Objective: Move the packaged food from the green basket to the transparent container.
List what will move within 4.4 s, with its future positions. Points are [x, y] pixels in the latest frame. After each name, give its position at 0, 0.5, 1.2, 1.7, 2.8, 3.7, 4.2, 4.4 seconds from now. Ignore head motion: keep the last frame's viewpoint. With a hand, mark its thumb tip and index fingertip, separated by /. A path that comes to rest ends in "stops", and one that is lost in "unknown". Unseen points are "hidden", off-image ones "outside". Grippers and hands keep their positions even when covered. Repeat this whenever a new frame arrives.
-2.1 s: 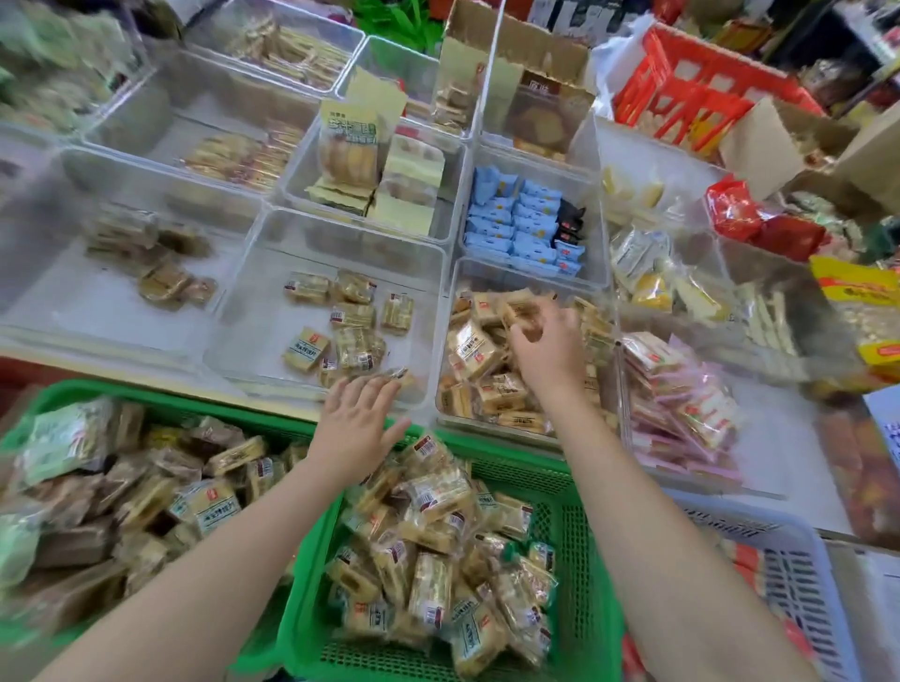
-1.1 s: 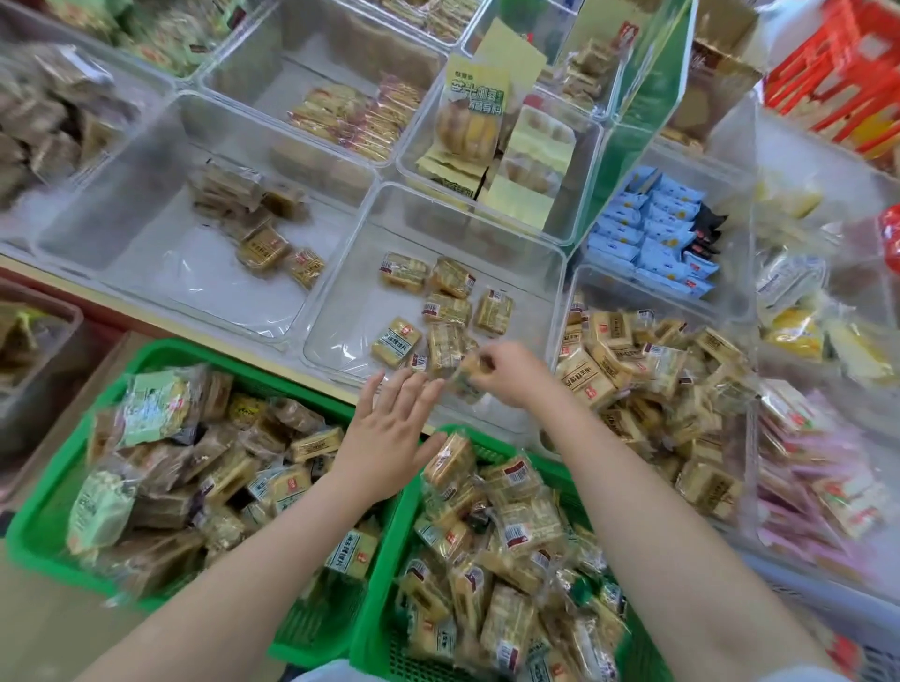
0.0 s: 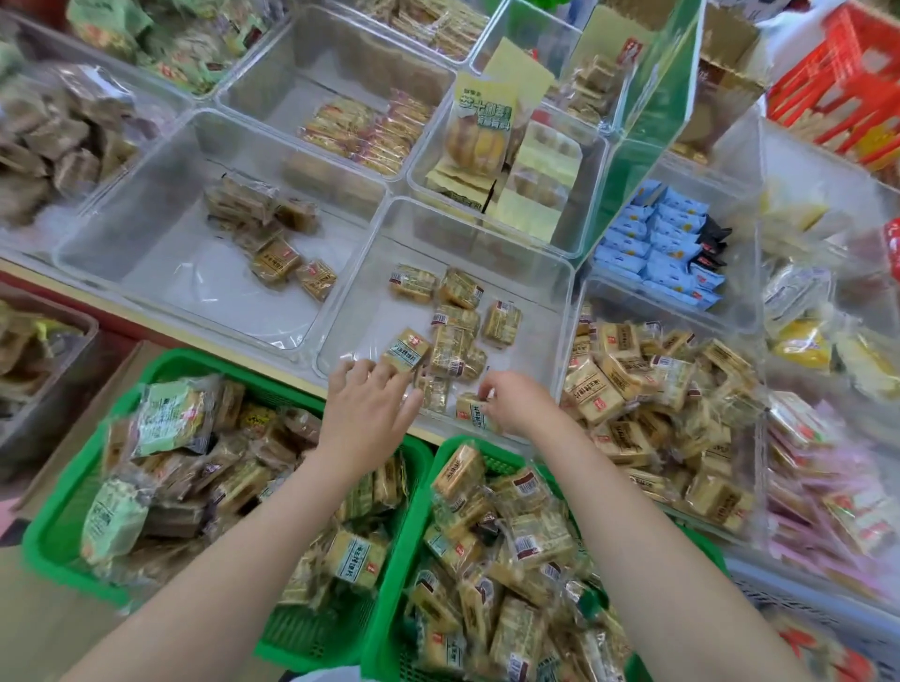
wrapped cake with teal label: [457, 472] [450, 481] [504, 518] [489, 525] [377, 348] [409, 350] stops
wrapped cake with brown label: hidden hidden hidden hidden hidden [456, 339] [472, 428] [551, 452]
left hand: [416, 392]/[405, 387] [428, 396]/[408, 376] [497, 517]/[487, 490] [475, 526]/[452, 497] [347, 373]/[331, 314] [371, 360]/[363, 317] [475, 406]/[476, 380] [556, 434]/[549, 403]
right hand: [494, 404]/[479, 396] [447, 436]/[443, 432] [527, 539]/[530, 518] [501, 590]/[516, 532] [360, 367]/[375, 354] [494, 334]/[438, 328] [498, 434]/[516, 404] [531, 486]/[572, 444]

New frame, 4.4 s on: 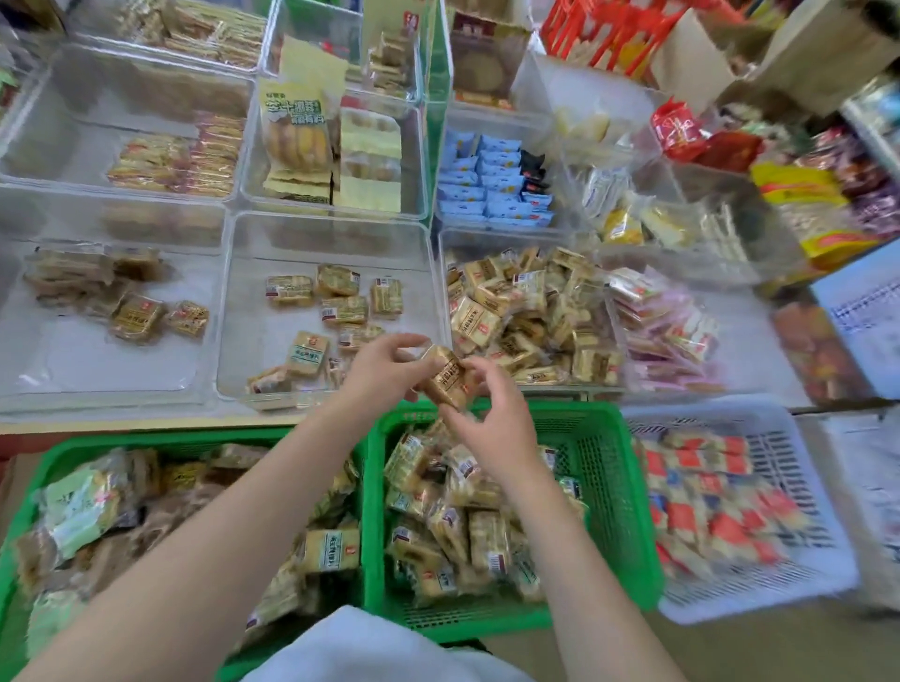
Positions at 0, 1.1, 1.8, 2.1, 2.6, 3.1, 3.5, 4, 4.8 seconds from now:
wrapped cake with brown label: [447, 377] [500, 272] stops
wrapped cake with teal label: hidden hidden [484, 435] [409, 354] [393, 375] stops
wrapped cake with teal label: hidden hidden hidden [456, 431] [456, 437] [410, 425] [374, 342] [337, 365] hidden
wrapped cake with teal label: hidden hidden hidden hidden hidden hidden hidden [449, 446] [329, 359]
left hand: [442, 359]/[431, 339] [466, 385]/[443, 339] [464, 446]/[455, 432] [394, 359]/[375, 345] [352, 369]/[342, 356] [397, 427]/[394, 423] [365, 337]/[343, 319] [428, 425]/[425, 402] [338, 380]/[336, 365]
right hand: [438, 407]/[457, 361] [511, 374]/[504, 364] [496, 410]/[456, 431] [459, 416]/[460, 419] [450, 440]/[467, 420] [414, 471]/[416, 445] [448, 507]/[448, 455] [460, 421]/[432, 431] [417, 442]/[422, 439]

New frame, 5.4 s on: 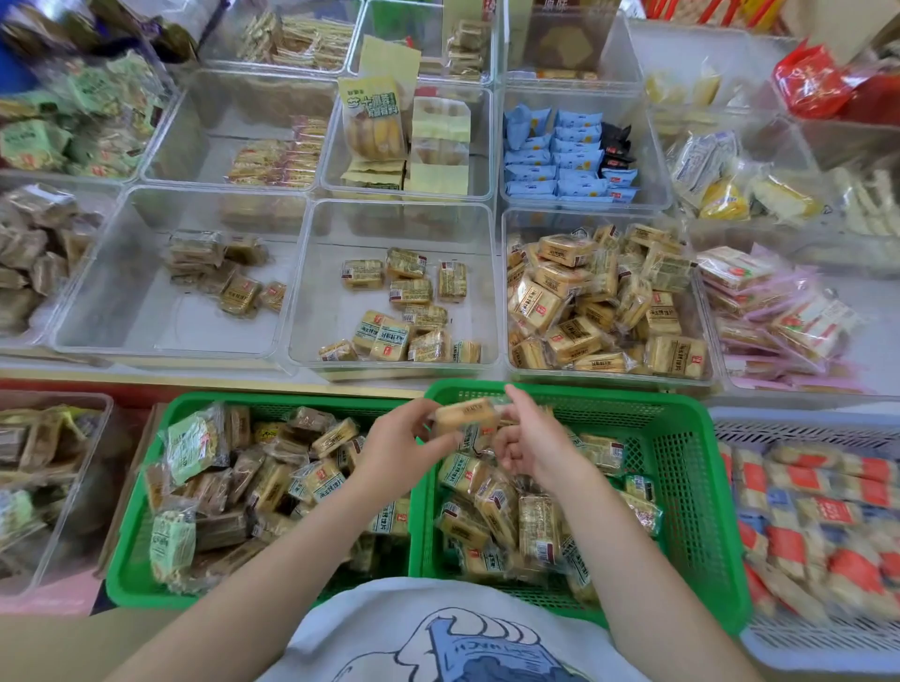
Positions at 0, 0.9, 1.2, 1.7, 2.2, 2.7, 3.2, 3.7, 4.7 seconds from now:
wrapped cake with teal label: [464, 415] [395, 311] [395, 311] hidden hidden hidden hidden hidden hidden
wrapped cake with teal label: hidden [495, 431] [475, 419] [423, 329] [392, 338] stops
wrapped cake with teal label: [461, 472] [461, 472] [461, 472] [461, 472] [461, 467] [455, 394] [429, 299] stops
wrapped cake with teal label: hidden hidden hidden hidden [509, 422] [509, 422] [509, 421] [474, 432] [457, 343]
left hand: [457, 432]/[445, 416] [461, 428]/[456, 405] [453, 418]/[450, 415] [403, 330]/[386, 309] [418, 442]/[425, 432] [436, 382]/[428, 375] [405, 401]/[410, 389] [459, 449]/[461, 418] [406, 423]/[393, 358]
right hand: [501, 393]/[479, 421] [520, 410]/[511, 429] [510, 391]/[487, 419] [500, 424]/[494, 427] [460, 484]/[480, 447] [477, 429]/[497, 375] [473, 449]/[492, 439] [496, 429]/[482, 440] [486, 397]/[485, 389]

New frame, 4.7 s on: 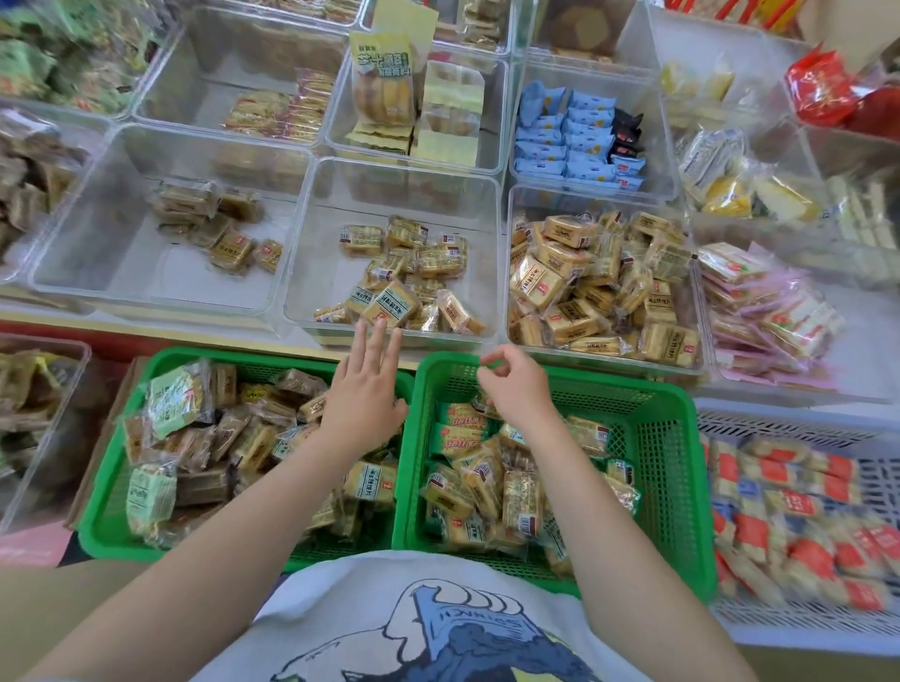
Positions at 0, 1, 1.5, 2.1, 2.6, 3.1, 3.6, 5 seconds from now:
wrapped cake with teal label: hidden [442, 384] [459, 304] [459, 313] stops
wrapped cake with teal label: hidden [479, 463] [479, 463] [479, 463] [465, 418] [450, 283] [429, 279] hidden
wrapped cake with teal label: hidden hidden hidden hidden hidden [516, 429] [517, 426] [407, 279]
left hand: [401, 390]/[392, 323] [433, 400]/[416, 368] [407, 362]/[392, 312] [407, 399]/[393, 326] [408, 400]/[395, 326] [400, 397]/[396, 325] [443, 404]/[445, 331] [417, 333]/[407, 295]
right hand: [483, 368]/[482, 361] [471, 403]/[468, 399] [474, 304]/[480, 311] [481, 426]/[477, 420] [478, 413]/[479, 400] [468, 312]/[474, 301] [509, 422]/[521, 406] [488, 372]/[488, 329]

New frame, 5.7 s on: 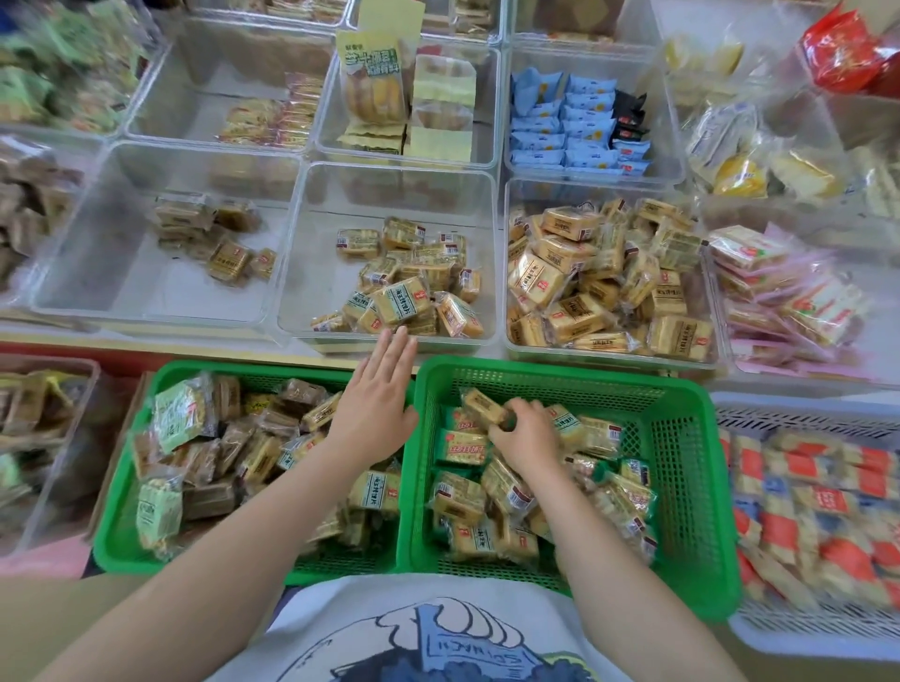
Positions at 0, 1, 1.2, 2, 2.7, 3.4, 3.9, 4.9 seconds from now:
wrapped cake with teal label: [485, 408] [442, 279] stops
wrapped cake with teal label: hidden [501, 486] [501, 486] [486, 442] [440, 312] [413, 229] [413, 229] hidden
wrapped cake with teal label: hidden hidden hidden hidden hidden hidden [471, 432] [436, 228]
left hand: [410, 398]/[410, 333] [389, 379]/[379, 322] [391, 390]/[379, 324] [463, 459]/[483, 409] [398, 371]/[380, 322] [396, 400]/[380, 332] [437, 431]/[437, 393] [409, 399]/[400, 341]
right hand: [492, 425]/[502, 418] [444, 293]/[457, 289] [455, 303]/[459, 300] [500, 426]/[492, 433] [451, 312]/[456, 322] [450, 443]/[455, 438] [472, 417]/[450, 438] [486, 345]/[480, 344]

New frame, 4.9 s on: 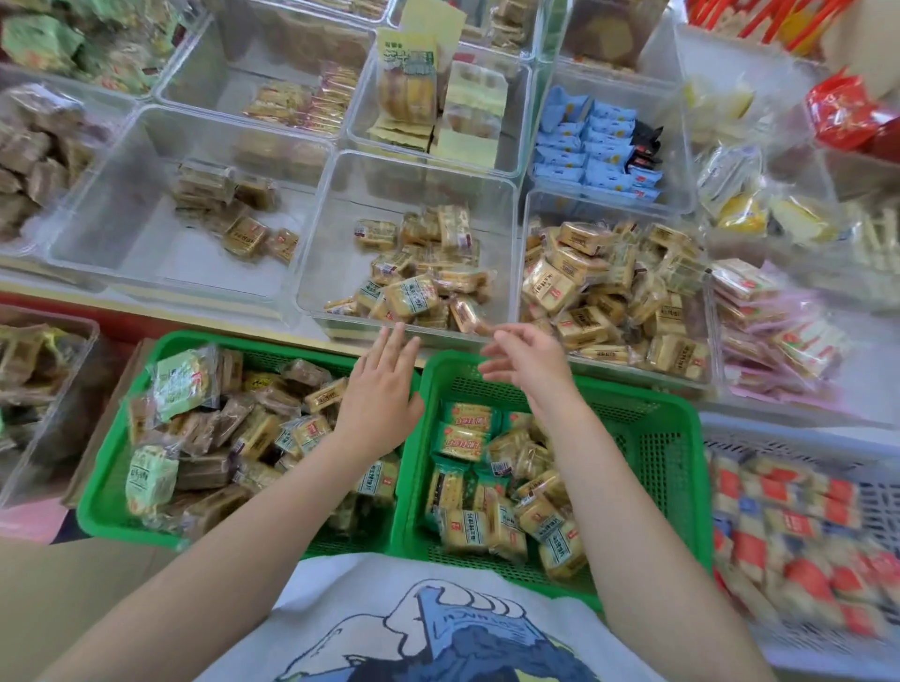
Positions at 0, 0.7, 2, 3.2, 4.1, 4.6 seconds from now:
wrapped cake with teal label: [539, 516] [547, 497] [452, 250] [445, 256] stops
wrapped cake with brown label: hidden hidden hidden [514, 405] [467, 279] [470, 283]
left hand: [417, 387]/[413, 330] [485, 461]/[495, 426] [409, 382]/[399, 316] [449, 401]/[456, 330] stops
right hand: [498, 342]/[492, 340] [527, 509]/[538, 488] [448, 266]/[475, 257] [522, 412]/[534, 398] [486, 329]/[484, 306] [459, 295]/[480, 264]

